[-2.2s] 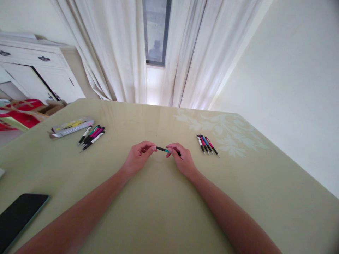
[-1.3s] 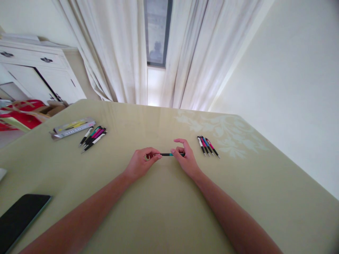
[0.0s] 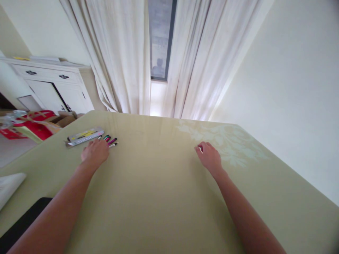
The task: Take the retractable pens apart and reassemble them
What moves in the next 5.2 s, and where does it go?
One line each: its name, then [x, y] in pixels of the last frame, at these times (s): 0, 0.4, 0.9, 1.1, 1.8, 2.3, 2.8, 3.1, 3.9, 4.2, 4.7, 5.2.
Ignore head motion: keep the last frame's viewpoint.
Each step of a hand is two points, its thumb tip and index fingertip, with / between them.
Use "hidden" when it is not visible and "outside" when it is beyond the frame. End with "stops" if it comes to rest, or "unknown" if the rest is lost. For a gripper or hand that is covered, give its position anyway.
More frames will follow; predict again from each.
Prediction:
white pen barrel with black clip: hidden [168, 163] [169, 159] [171, 156] [170, 158] [171, 158] [171, 157] [172, 157] [179, 153] [184, 153] [182, 151] [182, 151]
black pen grip with silver tip: hidden [157, 162] [159, 157] [161, 155] [160, 158] [160, 162] [161, 161] [161, 160] [153, 158] [153, 160] [154, 161] [154, 157]
thin ink refill: hidden hidden hidden hidden hidden hidden hidden hidden [161, 156] [165, 159] [168, 159] [164, 157]
left hand: [108, 146]/[108, 148] [165, 163]/[164, 164] [157, 153]/[154, 163] [157, 154]/[156, 161] [161, 158]/[159, 162] [161, 158]/[160, 164] [161, 160]/[162, 164] [161, 160]/[163, 161] [158, 156]/[157, 158] [162, 160]/[159, 161] [163, 160]/[159, 164] [160, 158]/[158, 155]
right hand: [196, 147]/[197, 149] [164, 167]/[161, 161] [170, 159]/[167, 163] [171, 157]/[169, 159] [171, 157]/[168, 158] [170, 158]/[167, 158] [171, 159]/[168, 157] [172, 158]/[169, 156] [179, 155]/[176, 151] [184, 155]/[183, 153] [174, 159]/[173, 162] [167, 164]/[170, 167]

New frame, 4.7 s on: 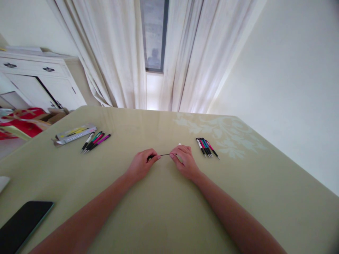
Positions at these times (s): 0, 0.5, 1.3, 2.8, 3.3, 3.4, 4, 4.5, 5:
black pen grip with silver tip: [150, 157] [150, 153] [157, 159] [170, 144] [173, 148] stops
thin ink refill: [165, 155] [161, 153] [159, 153] [159, 153] [159, 153] [159, 153] [159, 153] [161, 160] [154, 149]
left hand: [160, 156]/[156, 160] [157, 153]/[155, 150] [161, 161]/[164, 158] [155, 150]/[153, 142] [154, 149]/[155, 147] [154, 150]/[155, 150] [157, 154]/[154, 160] [161, 159]/[161, 161] [155, 151]/[157, 150]
right hand: [172, 154]/[171, 157] [165, 159]/[168, 162] [163, 163]/[162, 162] [173, 152]/[173, 155] [176, 153]/[178, 156] [175, 154]/[177, 156] [170, 158]/[175, 165] [168, 157]/[167, 158] [176, 152]/[172, 149]

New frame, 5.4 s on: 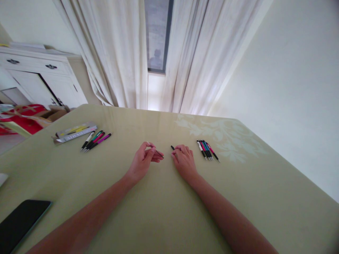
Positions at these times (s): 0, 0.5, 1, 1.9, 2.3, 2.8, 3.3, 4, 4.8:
white pen barrel with black clip: [182, 147] [182, 147] [182, 147] [182, 147] [182, 147] hidden hidden hidden [171, 155]
black pen grip with silver tip: [173, 147] [172, 147] [172, 147] [172, 147] [174, 149] [165, 155] [164, 155] [161, 161] [152, 160]
thin ink refill: [153, 150] [154, 151] [154, 151] [159, 156] [154, 150] [152, 148] [149, 147] [156, 150] [162, 156]
left hand: [155, 147]/[153, 149] [157, 150]/[151, 150] [156, 149]/[150, 149] [161, 155]/[156, 155] [156, 150]/[152, 148] [153, 147]/[150, 145] [151, 147]/[148, 146] [160, 153]/[158, 147] [162, 157]/[163, 158]
right hand: [173, 155]/[172, 155] [170, 157]/[169, 157] [170, 158]/[168, 158] [170, 158]/[168, 156] [177, 153]/[177, 152] [169, 157]/[168, 156] [170, 158]/[169, 156] [176, 151]/[175, 148] [172, 155]/[167, 153]

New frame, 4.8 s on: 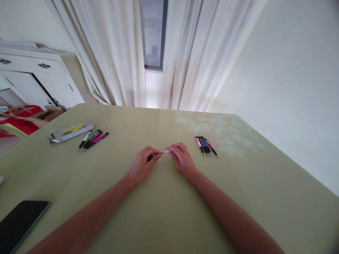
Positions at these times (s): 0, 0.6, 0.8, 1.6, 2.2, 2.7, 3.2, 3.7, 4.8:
white pen barrel with black clip: [168, 152] [169, 158] [169, 157] [168, 156] [168, 155] [168, 157] [168, 157] [168, 156] [179, 147]
black pen grip with silver tip: [150, 157] [156, 153] [158, 155] [161, 155] [160, 153] [160, 157] [157, 157] [161, 158] [157, 156]
left hand: [161, 154]/[161, 155] [160, 155]/[161, 151] [162, 157]/[161, 155] [158, 152]/[158, 154] [156, 150]/[158, 151] [160, 154]/[161, 157] [162, 156]/[162, 157] [162, 157]/[162, 162] [157, 154]/[160, 156]
right hand: [171, 152]/[165, 150] [166, 158]/[164, 156] [165, 159]/[164, 157] [166, 156]/[165, 156] [167, 154]/[166, 156] [164, 159]/[163, 157] [166, 157]/[165, 156] [168, 154]/[165, 154] [176, 145]/[173, 145]

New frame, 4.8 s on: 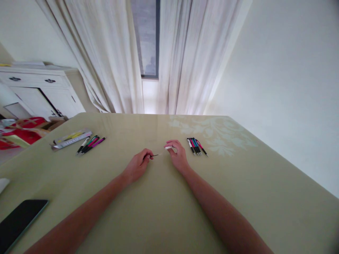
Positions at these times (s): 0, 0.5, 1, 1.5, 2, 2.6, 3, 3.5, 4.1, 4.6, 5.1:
white pen barrel with black clip: [170, 147] [185, 140] [204, 133] [235, 122] [219, 118] [184, 135] [182, 138] [180, 134] [177, 141] [175, 148] [173, 150]
black pen grip with silver tip: [148, 157] [149, 157] [149, 158] [149, 159] [149, 159] [149, 159] [149, 159] [149, 159] [151, 156] [154, 147] [158, 147]
thin ink refill: [156, 155] [159, 162] [159, 162] [159, 162] [159, 162] [159, 162] [159, 162] [159, 162] [160, 156] [160, 147] [164, 147]
small white clicker piece: [170, 144] [170, 144] [182, 152] [195, 161] hidden hidden hidden hidden hidden hidden hidden
left hand: [150, 156]/[153, 157] [166, 146]/[167, 145] [169, 145]/[172, 146] [191, 162]/[198, 160] [190, 158]/[193, 162] [178, 129]/[180, 130] [177, 130]/[184, 132] [158, 156]/[160, 150] [150, 158]/[153, 157] [154, 149]/[155, 150] [158, 150]/[159, 151]
right hand: [168, 146]/[165, 146] [181, 138]/[176, 139] unknown

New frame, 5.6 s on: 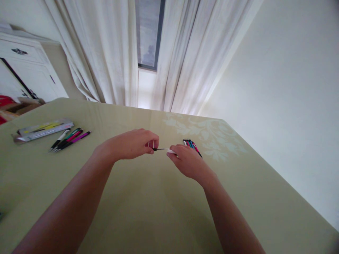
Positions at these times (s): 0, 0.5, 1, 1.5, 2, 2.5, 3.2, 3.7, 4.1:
white pen barrel with black clip: [172, 152] [172, 152] [172, 152] [175, 149] [180, 151] [184, 141] [185, 143] [185, 142] [166, 146]
black pen grip with silver tip: [154, 149] [155, 150] [161, 148] [166, 145] [171, 146] [167, 133] [171, 136] [171, 135] [157, 141]
left hand: [153, 150]/[153, 151] [154, 150]/[154, 152] [165, 151]/[165, 151] [170, 148]/[171, 147] [176, 147]/[177, 154] [176, 136]/[175, 139] [168, 133]/[166, 134] [164, 134]/[162, 135] [156, 137]/[153, 144]
right hand: [169, 152]/[172, 158] [169, 153]/[172, 158] [167, 152]/[170, 158] [171, 149]/[174, 154] [173, 152]/[172, 160] [179, 140]/[178, 146] [179, 140]/[177, 148] [179, 140]/[176, 147] [161, 144]/[159, 147]

